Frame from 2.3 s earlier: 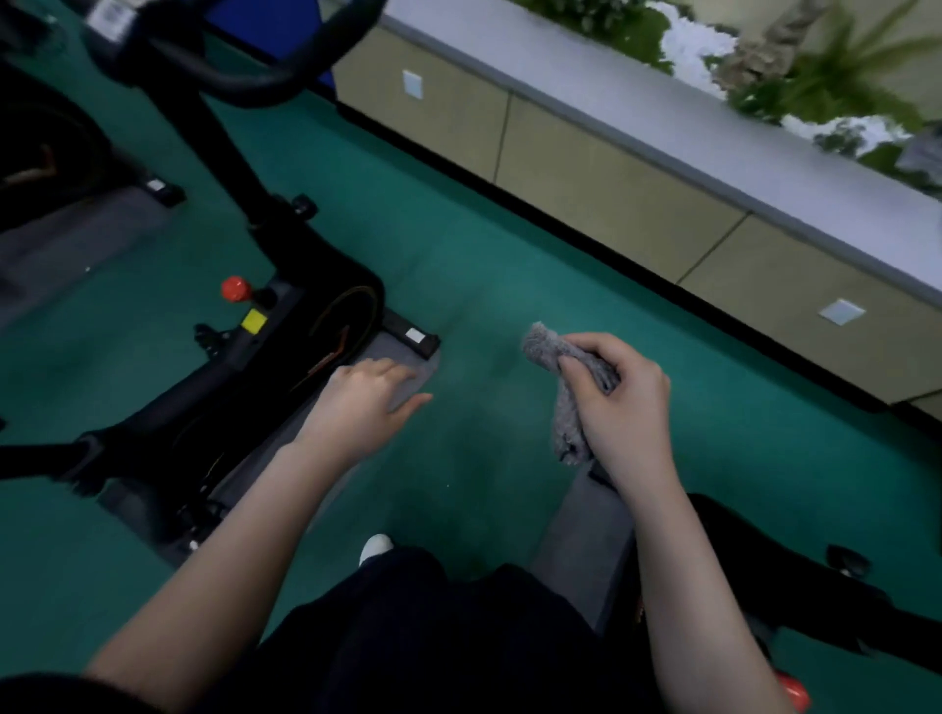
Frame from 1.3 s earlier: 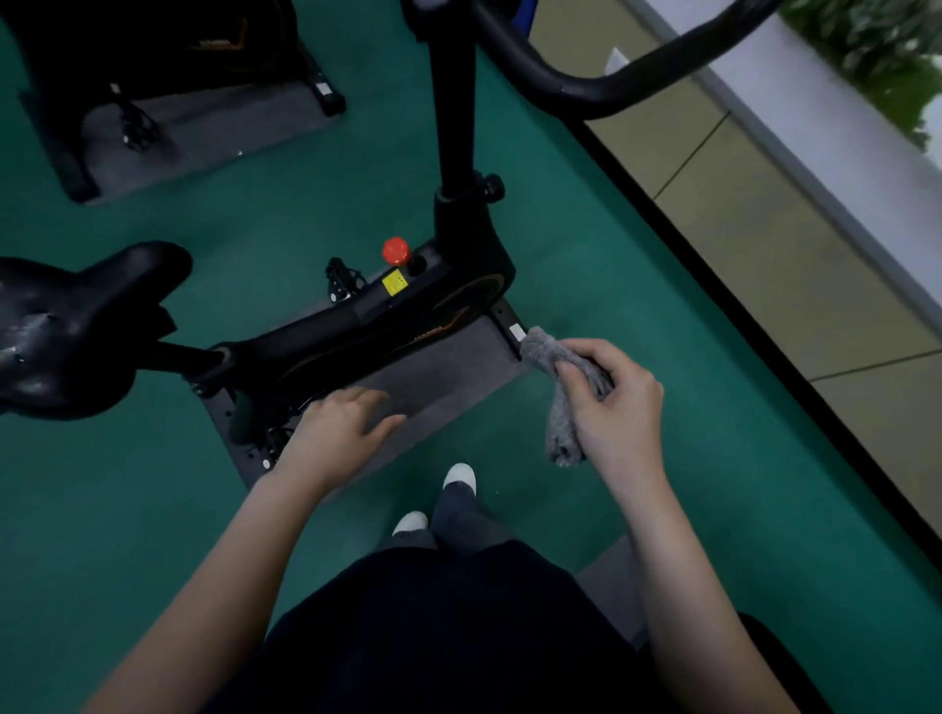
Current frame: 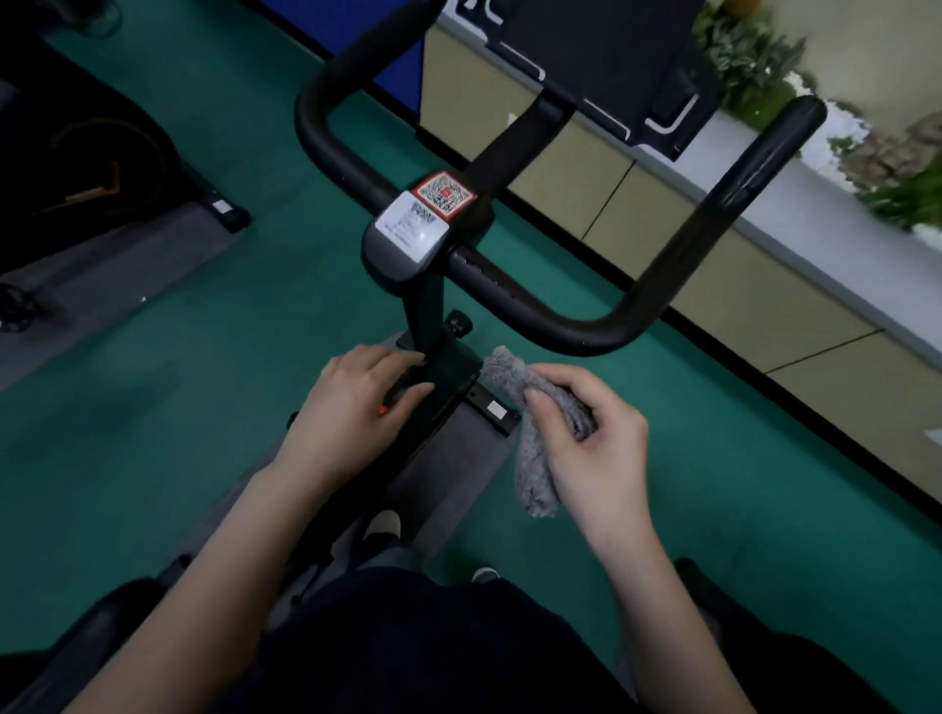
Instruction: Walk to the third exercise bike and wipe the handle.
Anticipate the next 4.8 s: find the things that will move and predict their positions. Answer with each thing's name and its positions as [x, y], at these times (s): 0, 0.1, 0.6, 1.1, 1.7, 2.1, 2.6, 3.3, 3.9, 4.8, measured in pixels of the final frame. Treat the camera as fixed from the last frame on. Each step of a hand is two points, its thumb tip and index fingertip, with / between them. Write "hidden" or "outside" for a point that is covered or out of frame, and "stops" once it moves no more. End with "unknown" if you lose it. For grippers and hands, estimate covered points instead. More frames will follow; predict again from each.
gray cleaning cloth: [539, 421] [535, 405] [501, 269] [496, 295] [503, 278] [499, 298] [504, 302] [477, 281] [537, 336] [430, 328]
left hand: [426, 389]/[418, 364] [431, 372]/[427, 345] [426, 253]/[430, 221] [446, 232]/[457, 205] [444, 238]/[456, 204] [444, 240]/[457, 206] [443, 236]/[456, 208] [419, 221]/[449, 207] [446, 247]/[460, 217] [437, 259]/[457, 247]
right hand: [530, 391]/[522, 372] [530, 375]/[521, 353] [506, 252]/[494, 228] [505, 282]/[497, 260] [483, 238]/[474, 231] [499, 287]/[500, 258] [496, 286]/[503, 275] [480, 282]/[481, 258] [541, 332]/[551, 315] [466, 316]/[469, 312]

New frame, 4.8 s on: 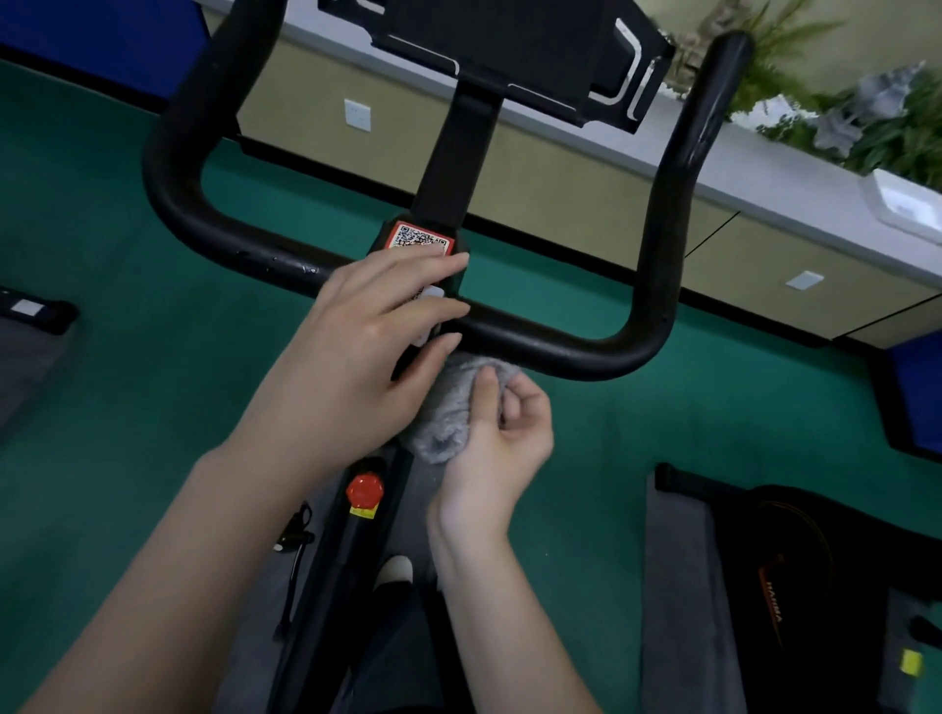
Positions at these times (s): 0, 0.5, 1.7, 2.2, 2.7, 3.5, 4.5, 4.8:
gray cleaning cloth: [450, 406] [499, 410] [622, 380] [603, 363] [630, 355] [644, 335] [654, 372] [630, 387]
left hand: [451, 335]/[461, 310] [449, 328]/[460, 305] [517, 346]/[519, 315] [521, 353]/[519, 313] [518, 353]/[520, 314] [595, 360]/[574, 337] stops
right hand: [483, 375]/[489, 372] [519, 379]/[529, 376] [629, 364]/[637, 352] [607, 334]/[594, 314] [593, 302]/[583, 304] [665, 323]/[651, 306] [673, 357]/[682, 343] [649, 360]/[650, 352]

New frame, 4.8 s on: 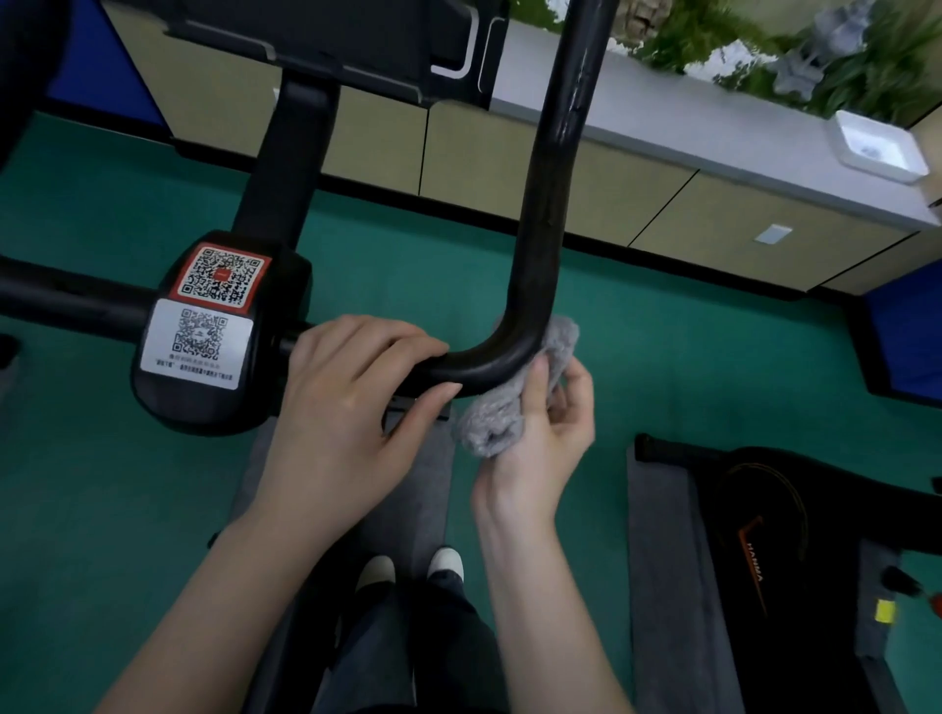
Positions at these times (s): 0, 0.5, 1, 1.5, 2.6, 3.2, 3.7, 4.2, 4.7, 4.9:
gray cleaning cloth: [515, 395] [547, 356] [517, 310] [508, 322] [574, 247] [571, 286] [543, 244] [539, 283] [514, 272] [507, 286]
left hand: [445, 373]/[436, 350] [454, 371]/[439, 349] [477, 373]/[451, 354] [472, 374]/[448, 353] [534, 314]/[513, 285] [533, 313]/[512, 284] [541, 331]/[509, 300] [546, 347]/[498, 329] [539, 356]/[504, 331] [532, 369]/[505, 335]
right hand: [535, 363]/[532, 355] [563, 340]/[568, 320] [480, 282]/[461, 274] [468, 289]/[446, 295] [595, 237]/[595, 214] [579, 272]/[583, 259] [544, 232]/[525, 212] [480, 296]/[462, 302] [508, 238]/[494, 237] [509, 257]/[491, 259]

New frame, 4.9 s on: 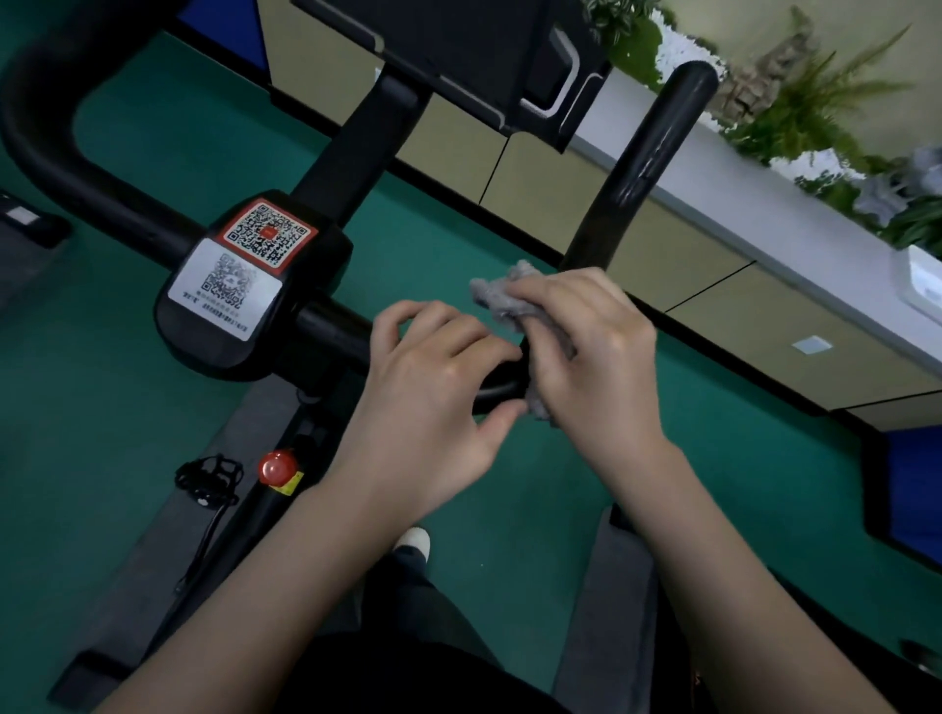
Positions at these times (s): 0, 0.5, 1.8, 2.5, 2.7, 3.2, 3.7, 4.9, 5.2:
gray cleaning cloth: [527, 321] [541, 393] [627, 236] [606, 239] [627, 188] [639, 147] [697, 99] [712, 85] [670, 96]
left hand: [526, 406]/[511, 366] [508, 410]/[512, 363] [584, 293]/[573, 266] [584, 289]/[575, 263] [599, 292]/[579, 251] [606, 283]/[579, 238] [618, 255]/[601, 200] [619, 243]/[599, 194] [619, 245]/[597, 197]
right hand: [537, 295]/[519, 291] [557, 375]/[556, 366] [649, 217]/[647, 191] [593, 224]/[590, 223] [622, 165]/[624, 165] [642, 136]/[637, 133] [712, 88]/[713, 59] [740, 60]/[721, 53] [649, 72]/[626, 90]

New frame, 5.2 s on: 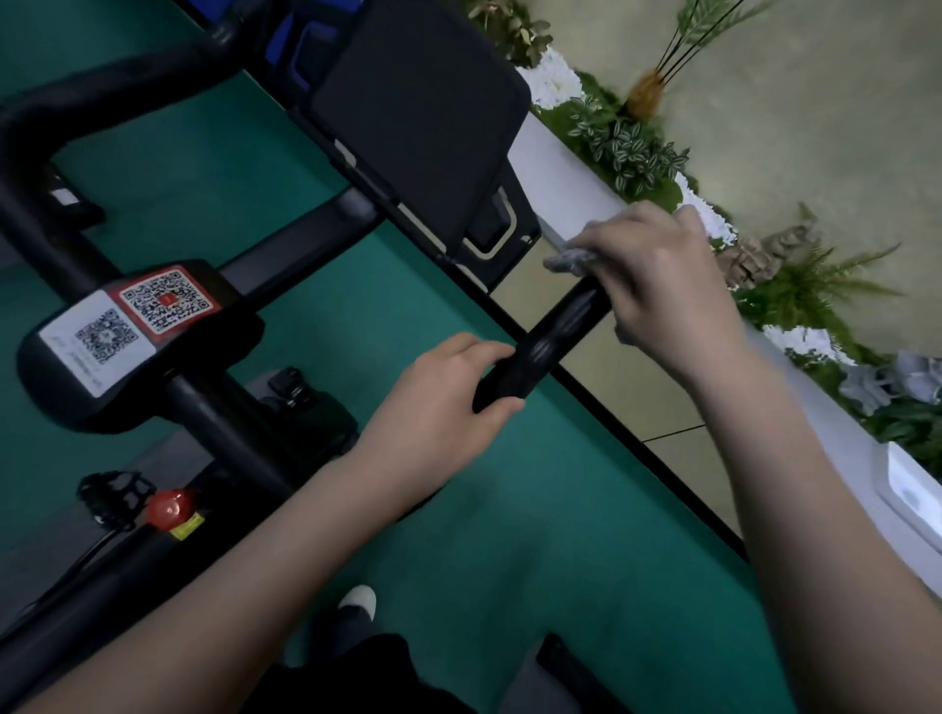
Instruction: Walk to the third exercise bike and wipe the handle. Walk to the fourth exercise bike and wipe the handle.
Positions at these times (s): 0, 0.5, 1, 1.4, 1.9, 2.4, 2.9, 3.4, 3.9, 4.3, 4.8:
gray cleaning cloth: [596, 272] [538, 322] [518, 352] [577, 282] [624, 311] [553, 384] [536, 491] [609, 633] outside outside [799, 635]
left hand: [524, 393]/[519, 340] [518, 394]/[511, 348] [505, 394]/[496, 365] [518, 380]/[510, 344] [543, 369]/[541, 319] [516, 381]/[533, 332] [529, 375]/[537, 342] [621, 540]/[628, 497] [665, 695]/[657, 639] outside/[671, 649] [690, 566]/[678, 529]
right hand: [577, 249]/[562, 256] [516, 316]/[519, 310] [486, 327]/[484, 325] [550, 255]/[552, 262] [646, 280]/[633, 275] [577, 356]/[567, 339] [555, 466]/[548, 456] [638, 617]/[630, 595] outside outside [818, 623]/[808, 608]

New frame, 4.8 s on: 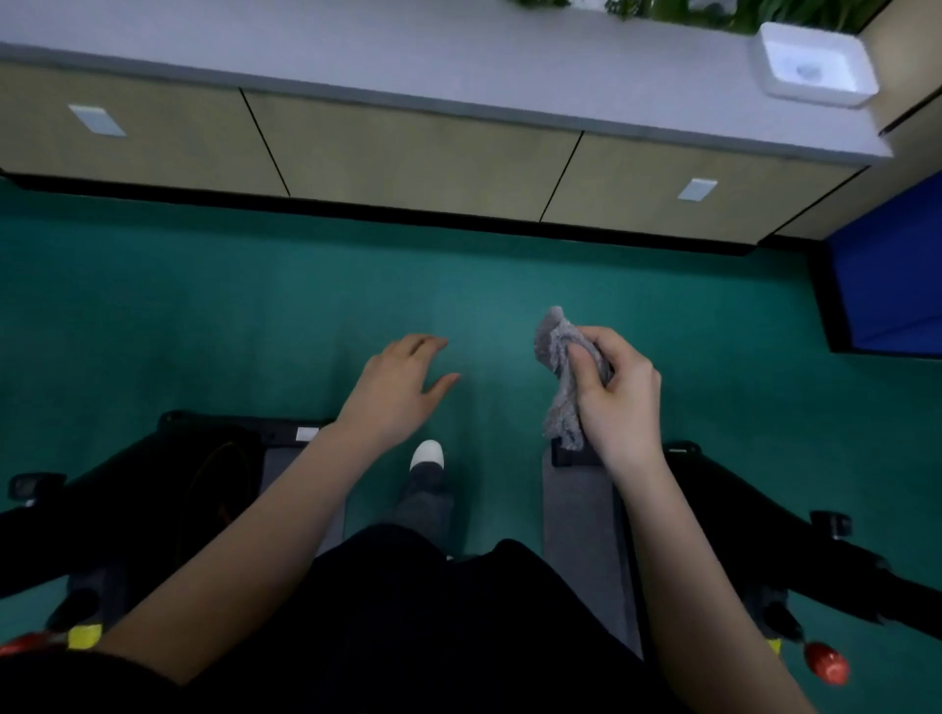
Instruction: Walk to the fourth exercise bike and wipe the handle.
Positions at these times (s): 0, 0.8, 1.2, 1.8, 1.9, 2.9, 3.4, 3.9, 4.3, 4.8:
gray cleaning cloth: [564, 371] [478, 132] [490, 51] outside outside outside outside outside outside outside
left hand: [453, 375]/[438, 341] [355, 204]/[327, 192] [381, 138]/[345, 134] [236, 52]/[194, 50] [202, 40]/[160, 35] outside outside outside outside outside
right hand: [576, 345]/[562, 337] [475, 110]/[459, 105] [484, 33]/[472, 31] outside outside outside outside outside outside outside

